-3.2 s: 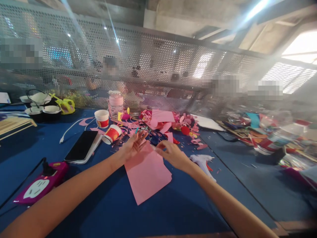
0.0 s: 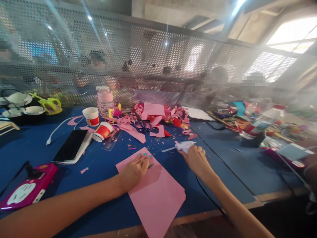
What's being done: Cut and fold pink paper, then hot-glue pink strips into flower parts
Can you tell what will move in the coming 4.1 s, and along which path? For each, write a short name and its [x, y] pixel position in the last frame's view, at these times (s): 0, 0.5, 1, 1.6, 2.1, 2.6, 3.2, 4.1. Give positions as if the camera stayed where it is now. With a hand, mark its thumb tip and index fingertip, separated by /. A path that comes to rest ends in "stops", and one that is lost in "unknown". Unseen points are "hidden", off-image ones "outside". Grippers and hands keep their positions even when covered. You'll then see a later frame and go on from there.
large pink paper sheet: [153, 193] [151, 192] [152, 187] [138, 187] [149, 192] [141, 186] [139, 186] [143, 183]
white hot glue gun: [185, 147] [164, 137] [171, 129] [175, 129] [173, 131] [173, 132] [171, 135] [166, 136]
left hand: [146, 165]/[152, 162] [147, 168]/[156, 159] [159, 196]/[150, 160] [139, 188]/[159, 165] [152, 198]/[150, 157] [155, 183]/[161, 159] [153, 181]/[154, 157] [157, 185]/[158, 156]
right hand: [180, 150]/[190, 151] [166, 133]/[159, 143] [176, 125]/[167, 135] [179, 126]/[173, 132] [175, 127]/[170, 133] [174, 128]/[170, 135] [168, 132]/[165, 141] [164, 135]/[162, 145]

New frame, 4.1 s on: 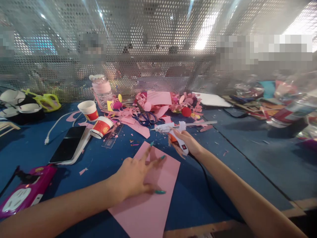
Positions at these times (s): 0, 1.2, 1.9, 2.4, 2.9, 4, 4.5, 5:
white hot glue gun: [175, 132] [166, 140] stops
left hand: [164, 191]/[165, 155] [161, 185]/[160, 156] stops
right hand: [172, 130]/[170, 142] [160, 137]/[165, 153] stops

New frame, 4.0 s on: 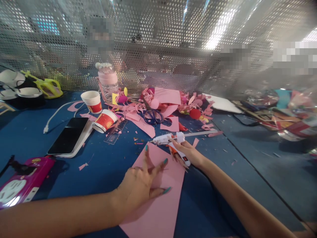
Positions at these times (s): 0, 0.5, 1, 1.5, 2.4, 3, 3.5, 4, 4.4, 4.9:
white hot glue gun: [174, 142] [174, 142] [173, 142] [173, 142] [199, 125] [195, 135] [197, 137] stops
left hand: [164, 190]/[167, 159] [164, 190]/[166, 159] [165, 191]/[166, 160] [166, 190]/[166, 160] [160, 177]/[163, 156] [138, 139]/[136, 141] [142, 145]/[141, 145] [136, 139]/[137, 141] [142, 153]/[143, 133] [161, 180]/[150, 145]
right hand: [171, 140]/[172, 154] [170, 139]/[171, 154] [170, 139]/[172, 155] [170, 138]/[172, 155] [200, 133]/[204, 132] [200, 139]/[200, 131] [155, 145]/[159, 145] [163, 136]/[169, 144] [163, 136]/[169, 143] [162, 137]/[166, 144]

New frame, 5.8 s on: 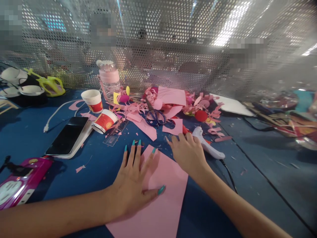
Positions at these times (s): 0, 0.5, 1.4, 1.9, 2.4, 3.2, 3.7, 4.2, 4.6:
left hand: [162, 188]/[156, 151] [161, 192]/[155, 152] [162, 191]/[156, 153] [158, 192]/[156, 154] [152, 174]/[144, 139] [151, 169]/[145, 144] [151, 165]/[144, 141] stops
right hand: [170, 141]/[174, 142] [162, 164]/[158, 142] [162, 165]/[157, 143] [162, 165]/[157, 142] [161, 166]/[158, 144] [163, 169]/[157, 144] [161, 164]/[157, 140] stops

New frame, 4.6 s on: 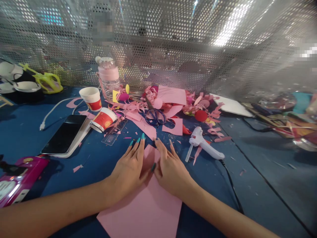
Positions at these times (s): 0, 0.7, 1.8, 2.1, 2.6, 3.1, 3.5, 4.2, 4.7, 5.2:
right hand: [160, 164]/[156, 141] [159, 152]/[154, 140] [158, 150]/[154, 142] [158, 150]/[154, 143] [157, 151]/[154, 142] [157, 150]/[154, 143] [157, 151]/[153, 143] [156, 151]/[151, 145] [159, 149]/[153, 143] [159, 149]/[153, 143]

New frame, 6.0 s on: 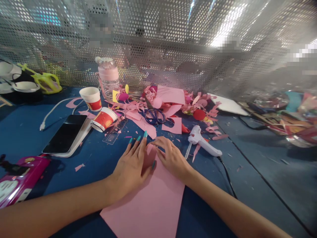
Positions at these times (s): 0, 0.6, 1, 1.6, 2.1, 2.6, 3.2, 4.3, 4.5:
left hand: [154, 164]/[149, 143] [153, 165]/[149, 143] [152, 165]/[150, 141] [154, 164]/[149, 141] [154, 163]/[148, 137] [153, 164]/[148, 138] [151, 164]/[148, 135] [153, 164]/[151, 141] [155, 163]/[149, 141]
right hand: [158, 147]/[153, 141] [158, 149]/[153, 146] [159, 151]/[153, 148] [160, 149]/[154, 144] [162, 153]/[162, 143] [160, 152]/[156, 143] [159, 152]/[157, 141] [158, 152]/[155, 148] [157, 150]/[154, 151]

